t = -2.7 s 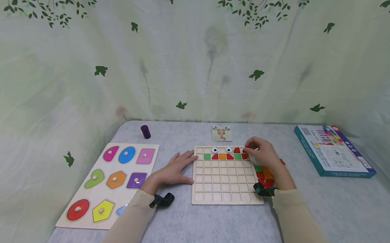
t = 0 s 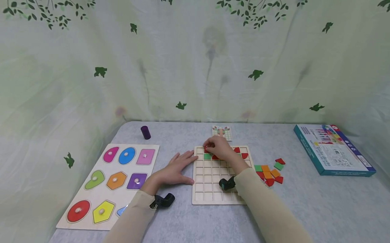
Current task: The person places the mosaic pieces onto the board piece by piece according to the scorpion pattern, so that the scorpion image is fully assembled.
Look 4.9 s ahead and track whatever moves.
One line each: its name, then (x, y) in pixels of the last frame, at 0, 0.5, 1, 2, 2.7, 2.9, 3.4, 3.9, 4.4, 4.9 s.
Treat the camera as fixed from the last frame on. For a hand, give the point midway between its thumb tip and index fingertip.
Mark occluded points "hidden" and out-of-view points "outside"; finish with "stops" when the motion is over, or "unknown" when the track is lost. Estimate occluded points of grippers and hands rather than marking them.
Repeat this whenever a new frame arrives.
right hand: (199, 147) (199, 149) (199, 148) (221, 151) (245, 155) (251, 156) (263, 157) (268, 160) stops

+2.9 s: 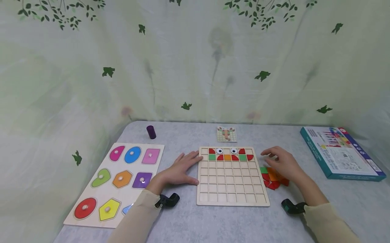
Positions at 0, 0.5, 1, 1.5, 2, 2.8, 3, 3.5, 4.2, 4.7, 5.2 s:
red quarter-circle mosaic piece: hidden hidden (284, 161) (285, 160) (284, 160) (275, 159) (268, 157) (242, 153) (217, 155) (207, 155) (205, 156)
right hand: (256, 157) (269, 159) (274, 162) (274, 162) (274, 160) (267, 158) (261, 156) (236, 152) (211, 151) (201, 152) (199, 152)

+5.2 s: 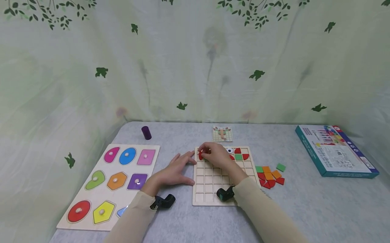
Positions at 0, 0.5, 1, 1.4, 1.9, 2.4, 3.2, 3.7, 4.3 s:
right hand: (194, 153) (192, 155) (192, 156) (193, 156) (193, 157) (195, 157) (201, 160) (221, 160) (239, 160)

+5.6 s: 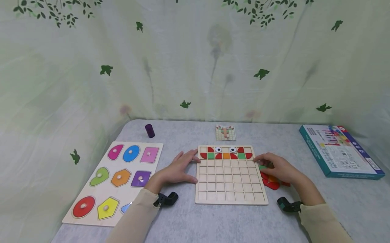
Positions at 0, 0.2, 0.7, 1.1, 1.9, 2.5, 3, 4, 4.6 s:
green square mosaic piece: (263, 168) (263, 168) (263, 168) (261, 166) (238, 162) (225, 163) (221, 162) stops
right hand: (250, 166) (251, 166) (253, 164) (251, 160) (232, 163) (220, 164) (216, 163) stops

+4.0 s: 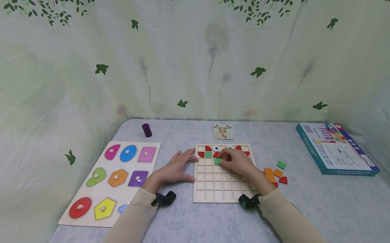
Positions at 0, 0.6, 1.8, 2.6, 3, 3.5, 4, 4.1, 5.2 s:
orange square mosaic piece: (268, 171) (268, 171) (268, 171) (268, 171) (268, 171) (268, 171) (267, 168) (267, 167) (260, 164)
right hand: (213, 161) (212, 162) (226, 162) (245, 159) (253, 163) (258, 170) (259, 169) (259, 168) (253, 163)

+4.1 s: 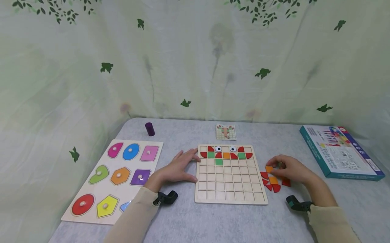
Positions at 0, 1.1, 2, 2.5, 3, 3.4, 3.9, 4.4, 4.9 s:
orange square mosaic piece: (269, 169) (262, 166) (246, 162) (239, 163) (233, 163) (230, 161) stops
right hand: (261, 170) (256, 164) (240, 161) (233, 163) (227, 163) (224, 162) stops

